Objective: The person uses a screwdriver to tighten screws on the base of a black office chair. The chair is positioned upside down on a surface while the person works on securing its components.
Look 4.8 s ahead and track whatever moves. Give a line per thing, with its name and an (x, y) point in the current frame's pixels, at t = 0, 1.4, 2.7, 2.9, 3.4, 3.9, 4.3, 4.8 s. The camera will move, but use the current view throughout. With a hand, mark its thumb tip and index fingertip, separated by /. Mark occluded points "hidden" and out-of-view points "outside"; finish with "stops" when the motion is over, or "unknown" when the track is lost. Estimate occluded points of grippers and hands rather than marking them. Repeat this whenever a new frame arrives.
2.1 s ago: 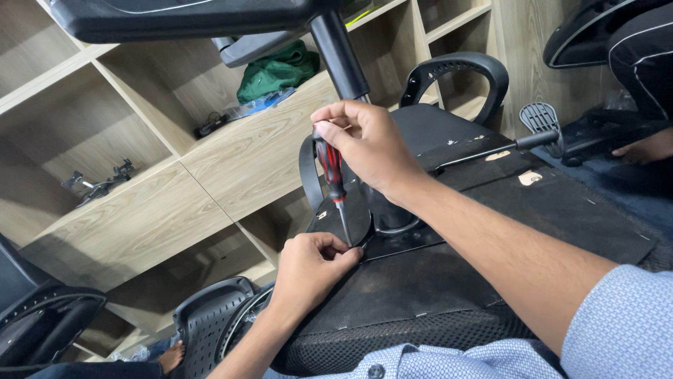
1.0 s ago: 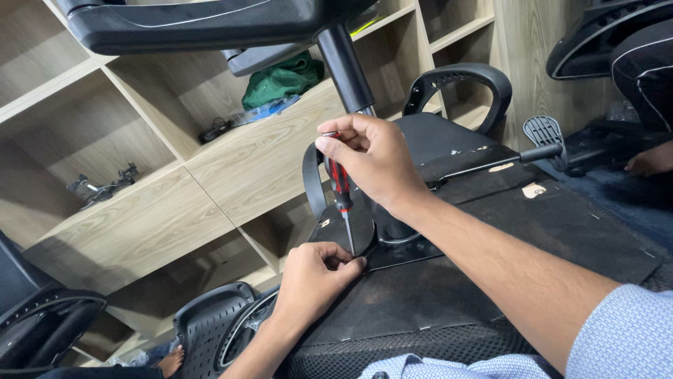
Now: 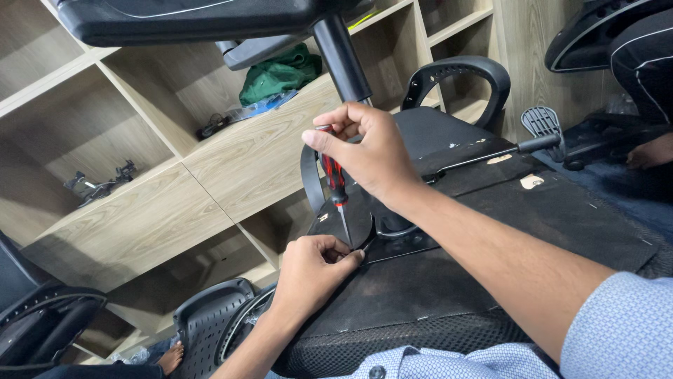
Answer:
left hand: (358, 256)/(348, 258) (359, 262)/(350, 262) (363, 262)/(352, 263) (362, 262)/(361, 250) (362, 263)/(358, 253) (360, 261)/(356, 252) (356, 262)/(351, 255) (356, 261)/(348, 258)
right hand: (308, 137)/(315, 131) (325, 135)/(319, 130) (324, 142)/(316, 137) (318, 153)/(331, 144) (310, 157)/(323, 144) (309, 155)/(320, 142) (309, 151)/(313, 139) (310, 149)/(310, 134)

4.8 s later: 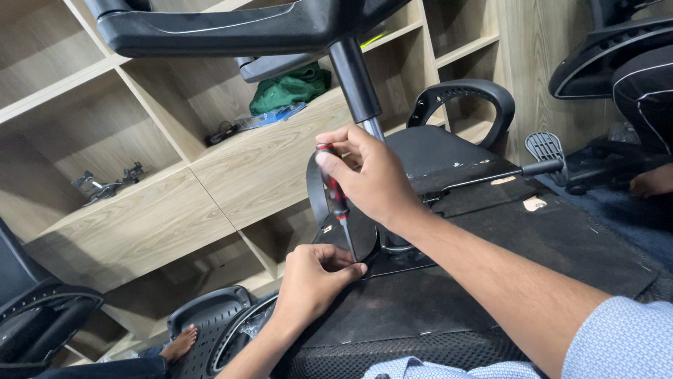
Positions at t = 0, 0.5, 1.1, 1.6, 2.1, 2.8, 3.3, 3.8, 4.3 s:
right hand: (320, 159)/(320, 144) (322, 153)/(319, 140) (318, 162)/(323, 146) (323, 151)/(321, 139) (323, 148)/(318, 141) (320, 152)/(319, 140) (322, 148)/(318, 139) stops

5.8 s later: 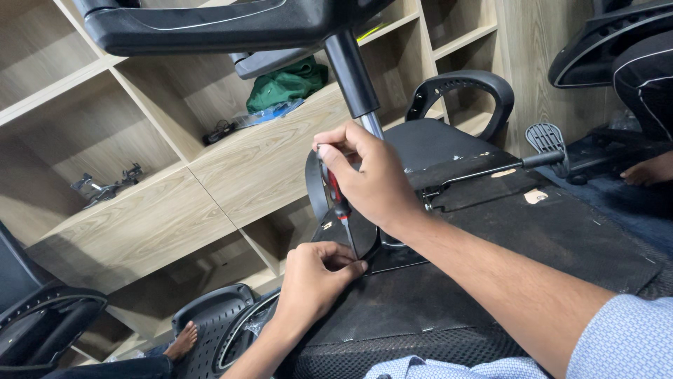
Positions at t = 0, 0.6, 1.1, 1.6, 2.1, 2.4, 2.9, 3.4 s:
red and black screwdriver: (341, 203) (346, 203) (345, 202) (342, 202) (335, 205) (356, 196) (411, 257) (403, 262)
left hand: (360, 267)/(354, 263) (360, 267)/(357, 259) (357, 267)/(355, 259) (361, 268)/(353, 264) (360, 269)/(352, 266) (355, 260)/(356, 246) (347, 274)/(346, 260) (255, 240)/(251, 247)
right hand: (320, 150)/(318, 145) (319, 160)/(328, 148) (316, 160)/(329, 150) (319, 154)/(319, 146) (312, 163)/(312, 150) (336, 147)/(356, 139) (445, 244)/(455, 232) (529, 90)/(507, 116)

